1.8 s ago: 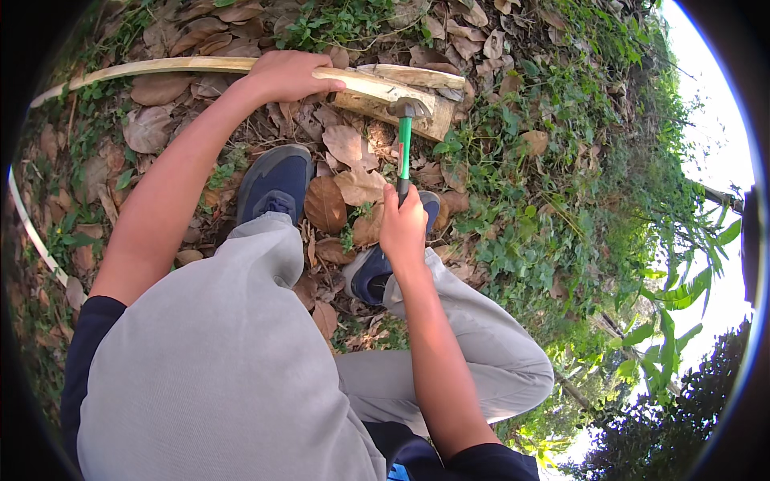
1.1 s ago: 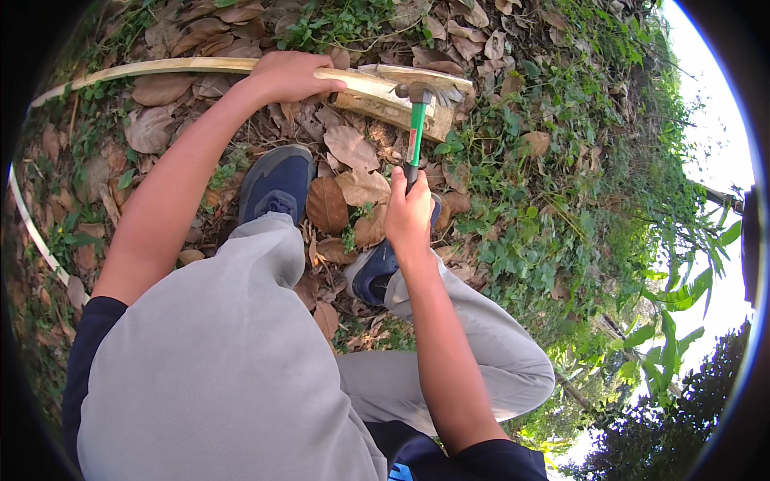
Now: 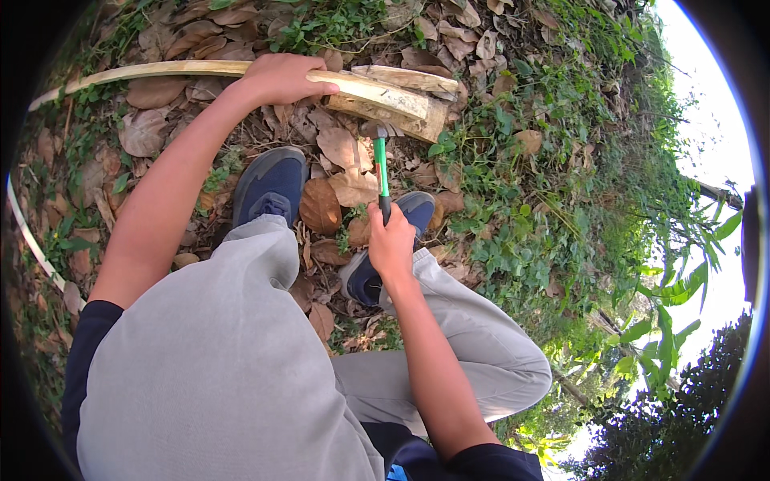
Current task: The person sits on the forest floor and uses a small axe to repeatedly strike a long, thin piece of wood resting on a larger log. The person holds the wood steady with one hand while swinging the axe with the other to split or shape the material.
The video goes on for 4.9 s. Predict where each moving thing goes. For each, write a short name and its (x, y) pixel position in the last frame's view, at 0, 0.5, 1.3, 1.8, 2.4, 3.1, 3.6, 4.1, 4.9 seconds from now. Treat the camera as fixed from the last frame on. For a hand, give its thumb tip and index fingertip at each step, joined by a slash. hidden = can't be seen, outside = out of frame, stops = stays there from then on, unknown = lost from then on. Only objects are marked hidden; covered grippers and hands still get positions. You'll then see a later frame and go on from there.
claw hammer with green and black handle: (381, 165) (401, 139) (400, 125) (419, 139) (375, 173) (397, 162) (503, 121) (382, 168) (378, 171)
right hand: (377, 203)/(384, 216) (388, 180)/(394, 194) (391, 173)/(396, 186) (383, 193)/(381, 210) (361, 209)/(365, 223) (378, 196)/(383, 204) (426, 163)/(421, 175) (374, 207)/(380, 216) (365, 212)/(371, 222)

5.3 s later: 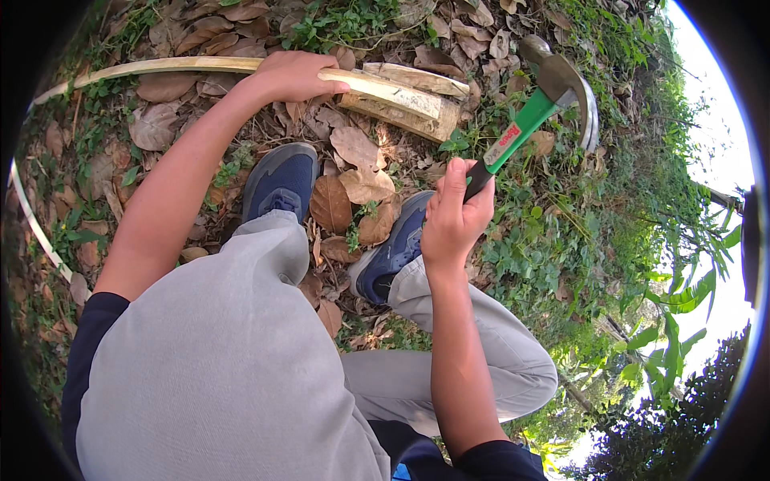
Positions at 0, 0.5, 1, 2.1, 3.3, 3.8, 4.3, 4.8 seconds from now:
claw hammer with green and black handle: (527, 120) (385, 155) (405, 121) (398, 175) (503, 135) (378, 174) (470, 123) (413, 167)
right hand: (448, 165)/(442, 176) (368, 201)/(369, 212) (393, 171)/(398, 182) (388, 211)/(392, 222) (445, 184)/(438, 195) (362, 215)/(366, 225) (420, 168)/(420, 176) (387, 208)/(386, 219)

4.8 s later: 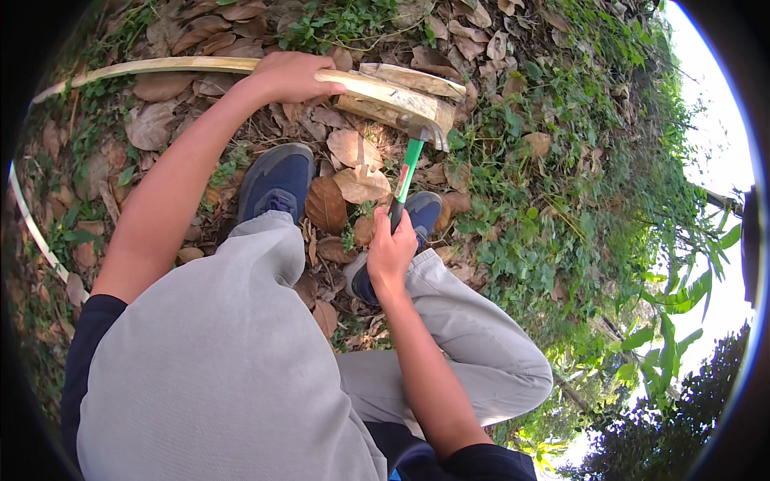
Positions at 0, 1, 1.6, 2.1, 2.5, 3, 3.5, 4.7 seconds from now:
claw hammer with green and black handle: (408, 167) (510, 132) (383, 179) (408, 120) (392, 169) (410, 147) (474, 132) (397, 150)
right hand: (382, 208)/(381, 219) (439, 177)/(431, 187) (370, 220)/(374, 228) (390, 174)/(395, 182) (378, 213)/(379, 221) (385, 191)/(388, 200) (422, 179)/(416, 189) (385, 196)/(390, 202)

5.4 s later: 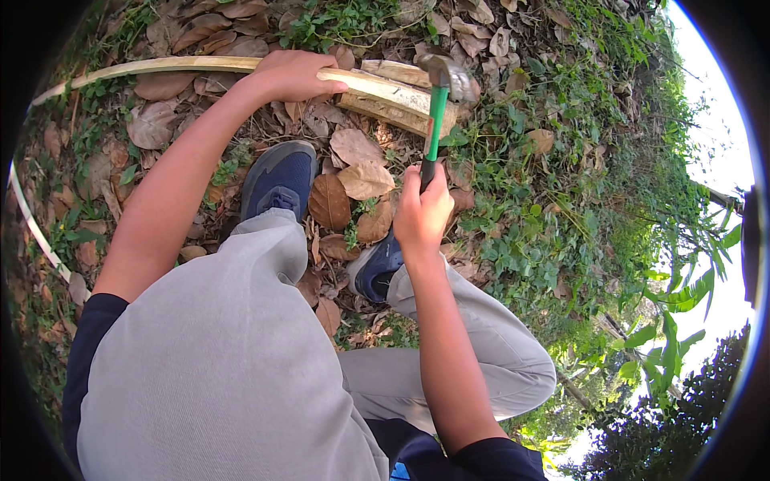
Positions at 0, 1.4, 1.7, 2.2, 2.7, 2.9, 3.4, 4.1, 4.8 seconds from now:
claw hammer with green and black handle: (437, 115) (485, 117) (406, 138) (483, 132) (381, 168) (430, 119) (408, 156) stops
right hand: (413, 171)/(415, 182) (429, 181)/(427, 195) (384, 184)/(391, 194) (420, 182)/(418, 194) (364, 214)/(366, 229) (401, 184)/(403, 196) (389, 202)/(391, 204) (393, 196)/(397, 201) (397, 204)/(398, 202)

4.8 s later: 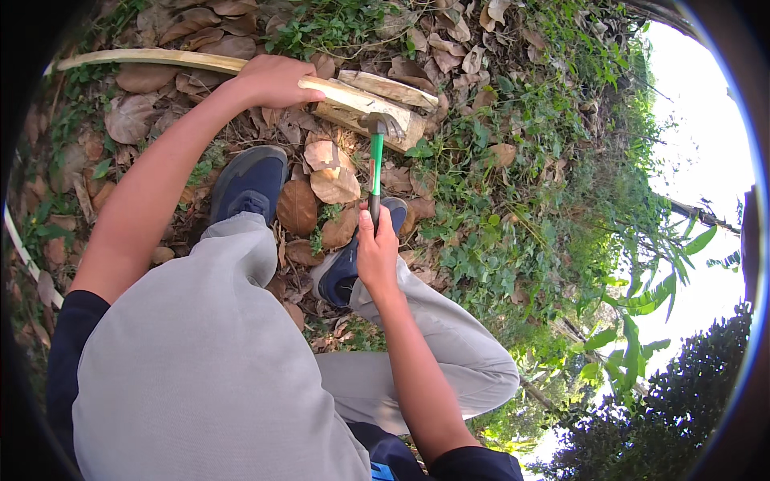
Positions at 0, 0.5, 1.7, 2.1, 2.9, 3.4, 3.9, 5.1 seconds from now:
claw hammer with green and black handle: (377, 161) (470, 101) (376, 175) (474, 137) (469, 136) (336, 189) (538, 143) (372, 174)
right hand: (363, 211)/(363, 209) (467, 182)/(424, 176) (369, 219)/(356, 232) (448, 196)/(416, 203) (435, 201)/(405, 203) (338, 231)/(331, 247) (477, 195)/(441, 186) (366, 213)/(351, 233)

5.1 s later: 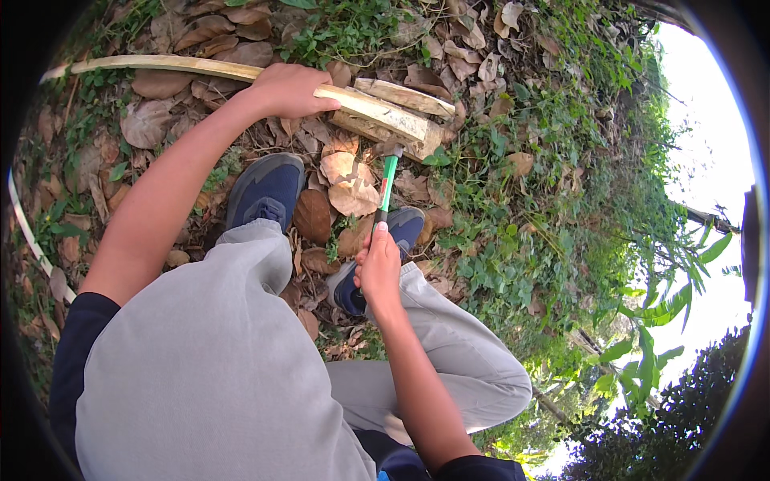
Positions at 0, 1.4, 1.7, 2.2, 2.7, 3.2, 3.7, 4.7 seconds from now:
claw hammer with green and black handle: (389, 183) (459, 138) (367, 197) (475, 118) (376, 179) (392, 177) (465, 147) (470, 132)
right hand: (382, 222)/(367, 242) (432, 197)/(411, 210) (364, 237)/(353, 256) (443, 189)/(419, 197) (374, 231)/(355, 249) (380, 219)/(370, 234) (443, 208)/(408, 221) (443, 182)/(421, 204)

